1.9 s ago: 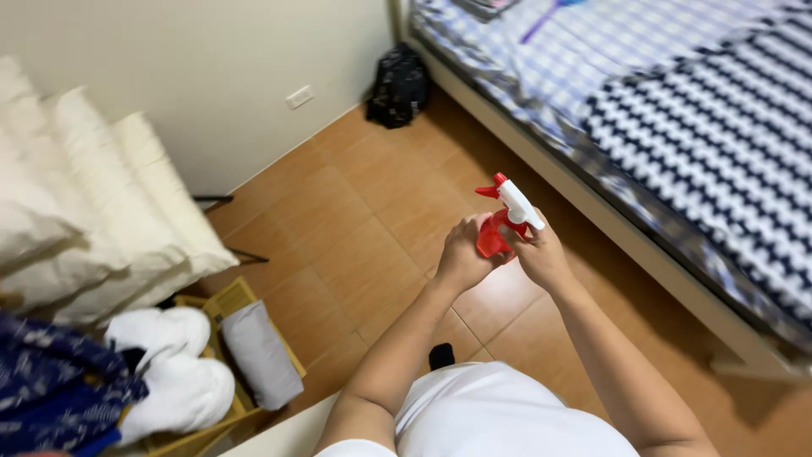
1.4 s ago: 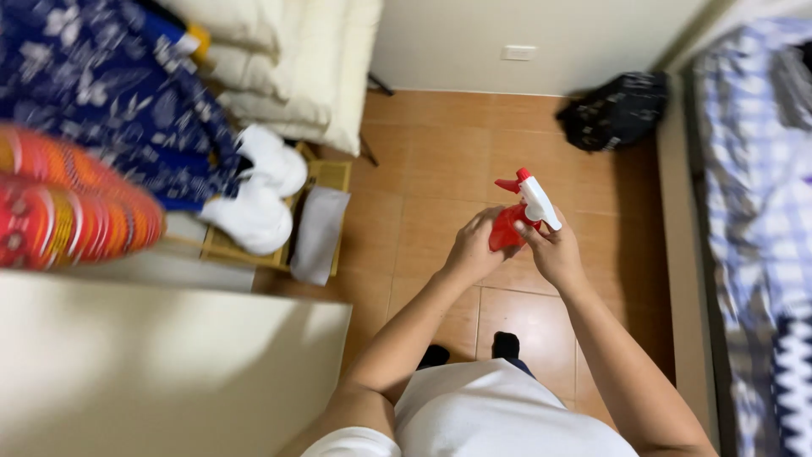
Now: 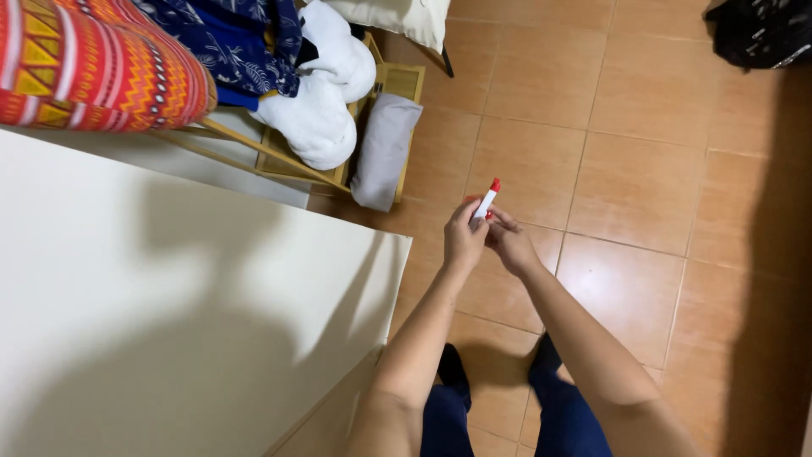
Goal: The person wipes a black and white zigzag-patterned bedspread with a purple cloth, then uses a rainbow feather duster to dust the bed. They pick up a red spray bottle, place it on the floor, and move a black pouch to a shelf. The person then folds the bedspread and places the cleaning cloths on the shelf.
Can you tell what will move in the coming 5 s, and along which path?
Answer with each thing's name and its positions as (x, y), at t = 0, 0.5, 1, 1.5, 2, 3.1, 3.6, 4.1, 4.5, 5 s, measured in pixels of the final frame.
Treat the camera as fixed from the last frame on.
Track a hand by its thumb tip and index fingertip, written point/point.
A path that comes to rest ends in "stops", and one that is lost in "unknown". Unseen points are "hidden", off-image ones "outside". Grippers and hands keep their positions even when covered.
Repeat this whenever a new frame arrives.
red spray bottle: (482, 213) (464, 236) (458, 241) (465, 244) (472, 278) stops
left hand: (483, 221)/(481, 201) (460, 242)/(458, 225) (453, 247)/(458, 233) (463, 250)/(469, 239) (544, 296)/(537, 292) outside outside outside outside outside
right hand: (490, 220)/(485, 204) (466, 246)/(462, 231) (460, 251)/(457, 236) (468, 261)/(464, 248) (554, 289)/(554, 281) outside outside outside outside outside

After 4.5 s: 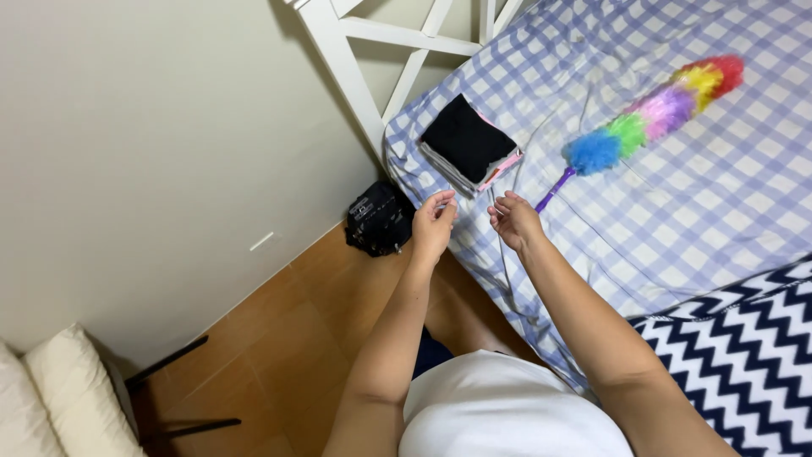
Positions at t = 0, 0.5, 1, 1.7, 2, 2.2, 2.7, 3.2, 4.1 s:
stack of folded clothes with black top: (468, 145) (490, 174) (502, 197) (512, 201) (512, 205) (509, 207) (494, 219) (478, 281) (378, 421)
left hand: (456, 201)/(455, 192) (477, 135)/(477, 131) (486, 147)/(484, 141) (499, 152)/(499, 143) (501, 156)/(503, 150) (500, 152)/(499, 151) (493, 159)/(493, 162) (483, 211)/(490, 216) (399, 449)/(401, 448)
right hand: (501, 198)/(507, 192) (522, 179)/(524, 173) (523, 187)/(536, 188) (528, 181)/(543, 185) (530, 183)/(545, 187) (530, 184)/(542, 189) (522, 208)/(530, 210) (499, 289)/(508, 294) outside

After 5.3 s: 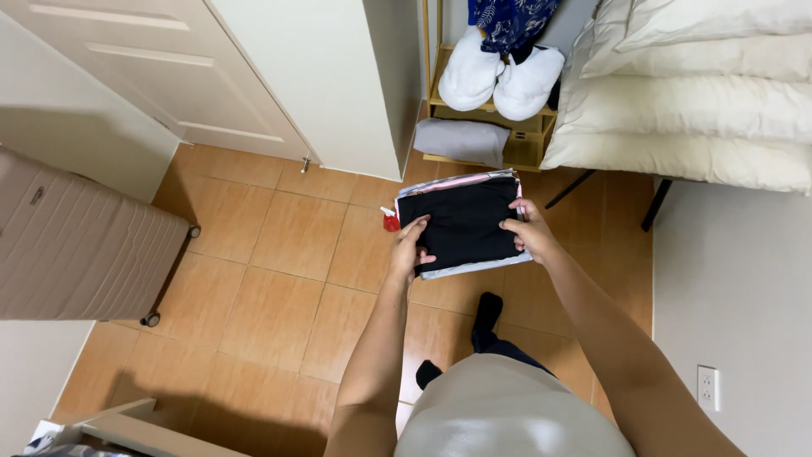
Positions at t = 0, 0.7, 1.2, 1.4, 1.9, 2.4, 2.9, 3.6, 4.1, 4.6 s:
stack of folded clothes with black top: (463, 223) (464, 117) (449, 92) (450, 92) (446, 84) (449, 90) (450, 88) (458, 85) (456, 90) (454, 93)
rolled light gray cloth: (461, 141) (461, 141) (461, 141) (461, 141) (461, 141) (461, 141) (461, 141) (400, 96) (390, 96) (393, 106)
left hand: (421, 223)/(428, 216) (430, 127)/(435, 124) (421, 94)/(428, 95) (423, 93)/(428, 93) (425, 80)/(428, 75) (435, 102)/(430, 89) (417, 107)/(403, 108) (399, 100)/(401, 102) (425, 118)/(419, 106) (430, 123)/(434, 113)
right hand: (502, 225)/(510, 208) (497, 127)/(502, 114) (477, 107)/(484, 96) (475, 106)/(481, 97) (467, 94)/(475, 88) (473, 96)/(480, 92) (464, 95)/(478, 82) (439, 106)/(431, 99) (437, 118)/(435, 93) (447, 131)/(440, 111)

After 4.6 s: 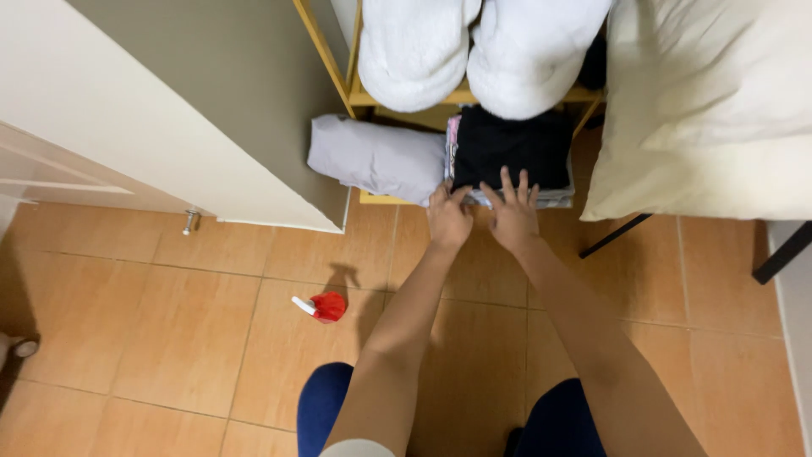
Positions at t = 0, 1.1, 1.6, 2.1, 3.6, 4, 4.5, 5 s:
stack of folded clothes with black top: (511, 155) (495, 182) (495, 182) hidden hidden hidden hidden hidden
left hand: (463, 207)/(469, 188) outside outside unknown
right hand: (495, 218)/(481, 184) outside/(317, 424) outside unknown

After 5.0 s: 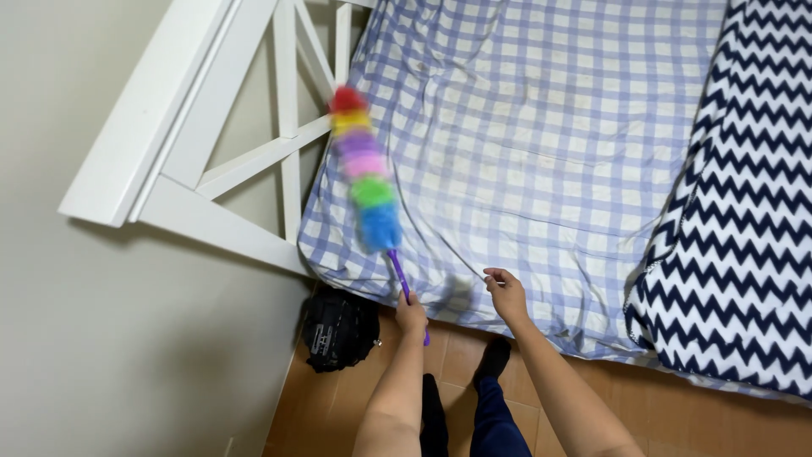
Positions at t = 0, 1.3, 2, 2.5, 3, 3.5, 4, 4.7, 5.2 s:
rainbow feather duster: (372, 193) (503, 62) (515, 36) outside (596, 26) (551, 30) (586, 123) (553, 265) (563, 369)
left hand: (413, 292)/(413, 291) (467, 170)/(462, 167) (466, 125)/(467, 128) (462, 88)/(451, 76) (523, 114)/(524, 105) (509, 140)/(507, 122) (492, 217)/(499, 195) (428, 314)/(444, 301) (417, 424)/(439, 404)
right hand: (487, 278)/(485, 271) (528, 163)/(525, 158) (528, 132)/(536, 118) (521, 129)/(534, 116) (528, 128)/(545, 118) (549, 166)/(558, 152) (563, 231)/(577, 216) (512, 324)/(511, 315) (504, 399)/(519, 397)

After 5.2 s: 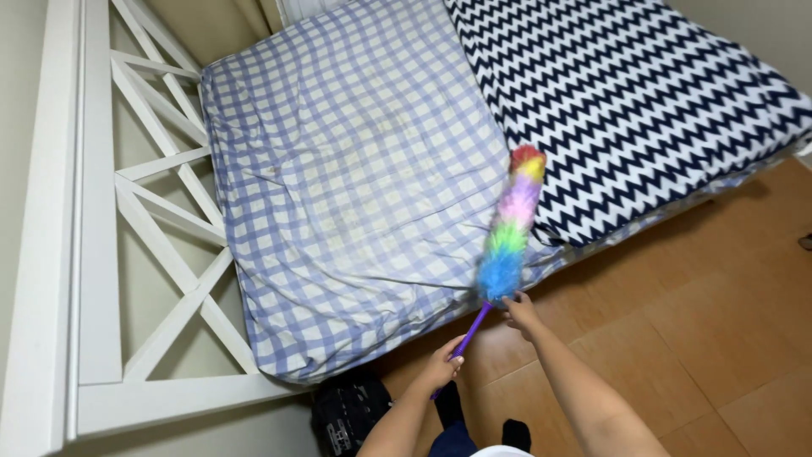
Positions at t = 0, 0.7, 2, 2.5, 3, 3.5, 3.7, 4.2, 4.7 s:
rainbow feather duster: (509, 239) (501, 259) (317, 265) (317, 265) (317, 265) (317, 265) (317, 265) hidden hidden
left hand: (464, 360)/(467, 334) (493, 404)/(482, 381) (367, 320)/(366, 315) (453, 277)/(453, 276) (591, 228)/(592, 224) (683, 179)/(677, 177) (721, 149)/(714, 150) (782, 86)/(780, 86) outside
right hand: (504, 297)/(514, 290) (483, 333)/(483, 316) (373, 314)/(374, 304) (466, 279)/(464, 270) (609, 238)/(603, 229) (706, 195)/(700, 189) (735, 159)/(728, 157) (806, 86)/(798, 82) outside

